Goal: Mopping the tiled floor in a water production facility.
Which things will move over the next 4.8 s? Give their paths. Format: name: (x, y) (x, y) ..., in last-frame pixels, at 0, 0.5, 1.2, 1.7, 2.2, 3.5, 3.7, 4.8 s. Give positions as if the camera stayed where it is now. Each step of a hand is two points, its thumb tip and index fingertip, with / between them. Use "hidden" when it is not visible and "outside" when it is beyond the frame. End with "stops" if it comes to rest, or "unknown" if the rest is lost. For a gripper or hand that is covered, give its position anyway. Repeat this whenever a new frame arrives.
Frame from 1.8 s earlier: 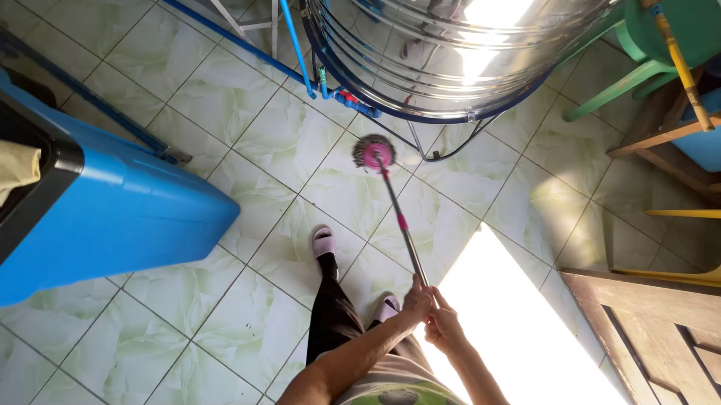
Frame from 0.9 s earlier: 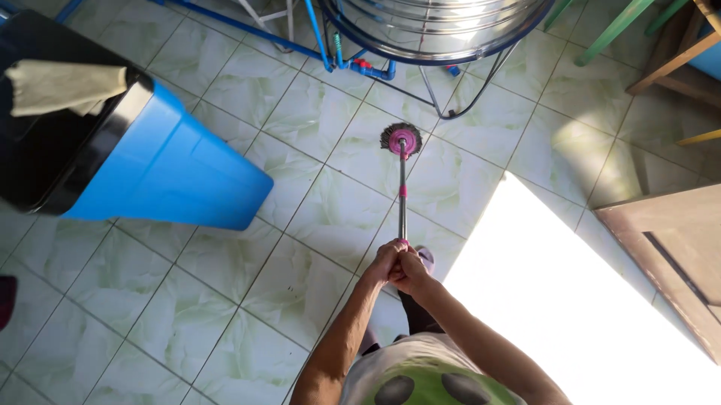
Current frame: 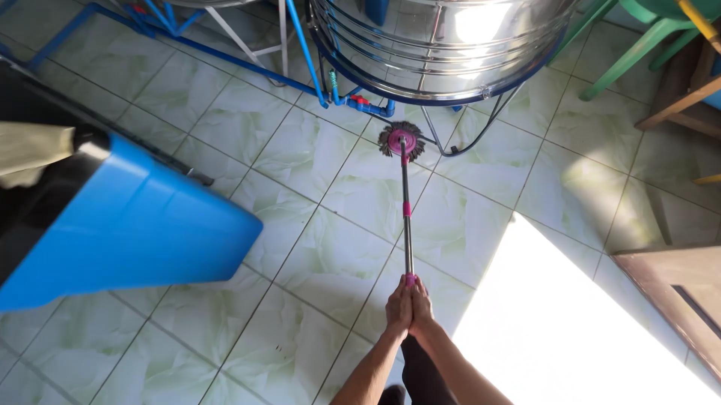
pink spin mop with metal handle: (407, 209) (410, 154) (421, 153) (387, 199) (393, 216) (424, 206) (421, 206) (395, 261)
left hand: (407, 285)/(404, 275) (395, 240)/(391, 228) (413, 246)/(411, 237) (390, 298)/(389, 289) (393, 316)/(397, 306) (467, 261)/(443, 250) (468, 261)/(451, 251) (466, 297)/(456, 274)
right hand: (413, 284)/(413, 273) (403, 240)/(400, 232) (421, 240)/(412, 241) (396, 296)/(387, 300) (402, 312)/(393, 314) (471, 277)/(465, 268) (473, 276)/(467, 267) (472, 290)/(464, 282)

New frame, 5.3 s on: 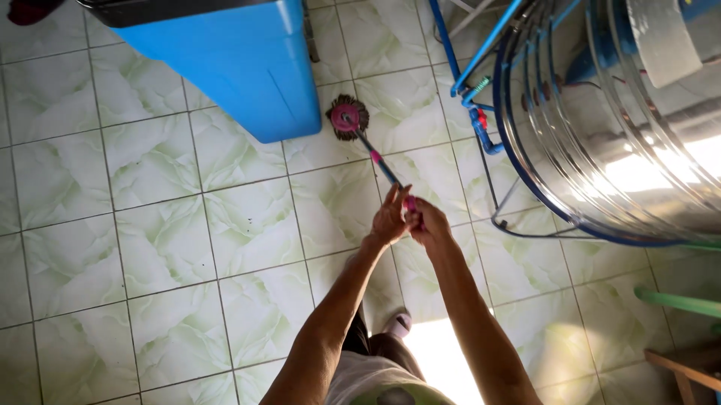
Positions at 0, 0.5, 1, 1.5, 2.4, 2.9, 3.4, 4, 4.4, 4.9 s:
pink spin mop with metal handle: (376, 158) (373, 180) (338, 228) (324, 175) (344, 168) (368, 144) (365, 175) (428, 182) (464, 181) (521, 186)
left hand: (406, 216)/(408, 186) (372, 244)/(388, 226) (383, 287)/(381, 268) (348, 209)/(341, 196) (295, 224)/(302, 212) (322, 201)/(332, 188) (304, 210)/(306, 209) (401, 217)/(399, 221) (442, 224)/(436, 226) (504, 235)/(498, 236)
right hand: (415, 202)/(409, 199) (391, 239)/(391, 234) (380, 290)/(375, 286) (340, 225)/(337, 227) (317, 196)/(316, 195) (342, 181)/(344, 181) (323, 189)/(316, 194) (391, 232)/(388, 229) (440, 233)/(435, 225) (495, 239)/(491, 245)

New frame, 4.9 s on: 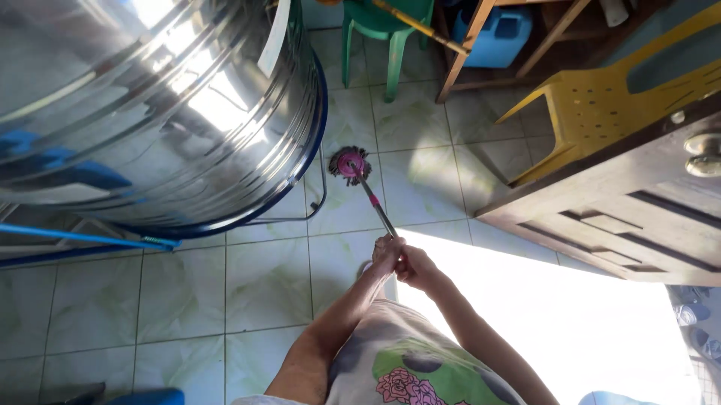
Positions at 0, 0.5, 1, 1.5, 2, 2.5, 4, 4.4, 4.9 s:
pink spin mop with metal handle: (374, 201) (411, 103) (405, 53) (411, 86) (397, 78) (390, 65) (432, 147) (455, 110) (486, 71)
left hand: (402, 237)/(402, 241) (439, 137)/(442, 139) (430, 88)/(415, 93) (456, 124)/(448, 122) (442, 118)/(431, 118) (419, 107)/(417, 116) (436, 186)/(437, 186) (459, 149)/(458, 143) (498, 124)/(494, 112)
right hand: (401, 245)/(403, 252) (437, 150)/(441, 147) (432, 80)/(437, 86) (459, 133)/(449, 125) (444, 123)/(435, 122) (423, 112)/(416, 107) (427, 189)/(425, 194) (449, 144)/(444, 148) (487, 122)/(486, 124)

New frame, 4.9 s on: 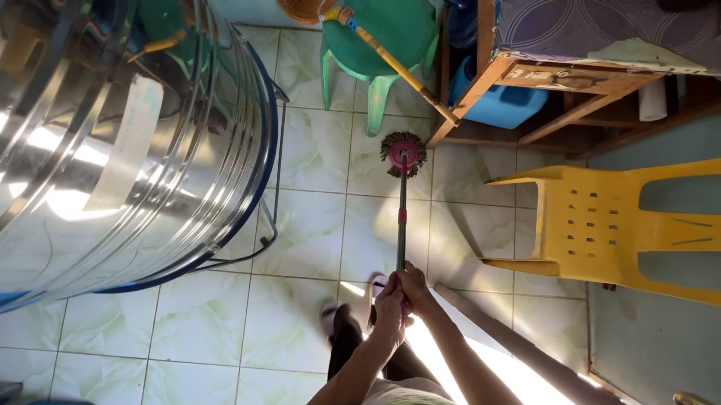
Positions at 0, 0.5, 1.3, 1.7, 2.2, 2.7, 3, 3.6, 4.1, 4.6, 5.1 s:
pink spin mop with metal handle: (402, 216) (407, 130) (389, 201) (388, 251) (387, 196) (425, 136) (448, 126) (461, 127) (476, 144) (478, 165) (506, 130)
left hand: (400, 293)/(401, 271) (404, 193)/(401, 178) (381, 270)/(381, 252) (363, 315)/(368, 319) (346, 236)/(358, 227) (371, 170)/(384, 159) (402, 164)/(411, 156) (405, 143)/(403, 144) (414, 165)/(426, 154) (416, 174)/(425, 167) (444, 115)/(446, 120)
right hand: (400, 271)/(398, 273) (402, 185)/(400, 187) (380, 249)/(378, 251) (365, 295)/(360, 298) (355, 230)/(361, 230) (386, 165)/(386, 165) (408, 160)/(407, 160) (408, 147)/(409, 152) (422, 171)/(417, 175) (420, 181)/(418, 182) (454, 221)/(463, 223)

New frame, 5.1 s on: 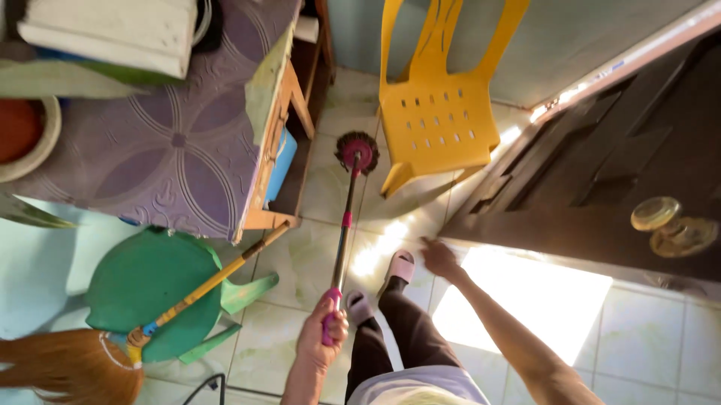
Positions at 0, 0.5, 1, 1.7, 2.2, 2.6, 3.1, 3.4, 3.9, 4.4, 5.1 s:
pink spin mop with metal handle: (347, 219) (355, 147) outside outside (398, 46) (434, 100) (480, 148) (533, 169) (708, 239) (650, 239) (588, 184)
yellow plastic chair: (437, 113) (437, 113) (437, 113) (441, 117) (450, 169) (457, 217) (460, 308) (466, 358) (483, 394) (506, 390) (522, 387)
left hand: (330, 302)/(331, 291) (303, 188)/(312, 173) outside outside (410, 1)/outside (454, 46)/(441, 39) (519, 99)/(513, 81) (586, 140)/(580, 137) outside/(719, 250) (668, 243)/(669, 239) (609, 173)/(595, 178)
right hand: (422, 250)/(422, 237) (499, 247)/(510, 236) (428, 37)/(420, 43) (428, 48)/(410, 51) (474, 166)/(458, 170) (497, 235)/(484, 236) (527, 360)/(512, 353) outside outside outside (609, 387)/(602, 374)

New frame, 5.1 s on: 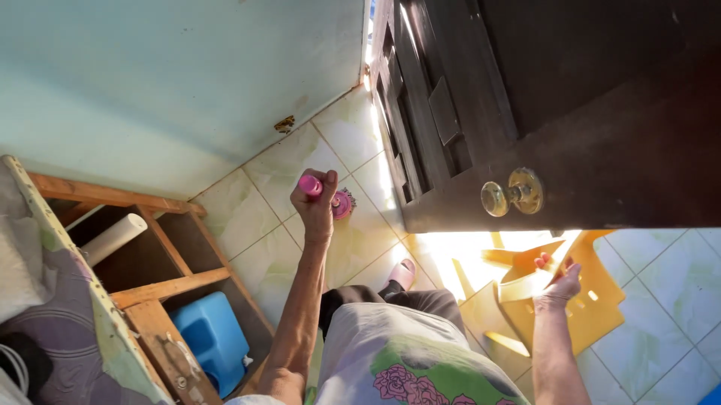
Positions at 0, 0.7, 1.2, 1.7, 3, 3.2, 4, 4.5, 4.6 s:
pink spin mop with metal handle: (327, 196) (260, 200) (271, 201) (317, 165) (320, 274) (329, 313) (378, 333) (396, 272) (399, 254)
brown wooden door with brass knob: (518, 113) (467, 141) (495, 125) (522, 110) (439, 172) stops
left hand: (331, 174)/(327, 187) (243, 159)/(240, 167) (257, 151)/(255, 162) (313, 106)/(308, 113) (339, 301)/(342, 307) (362, 350)/(359, 359) (417, 363)/(421, 373) (421, 308)/(422, 314) (422, 283)/(425, 293)
right hand: (575, 262)/(563, 254) (606, 179)/(585, 201) unknown

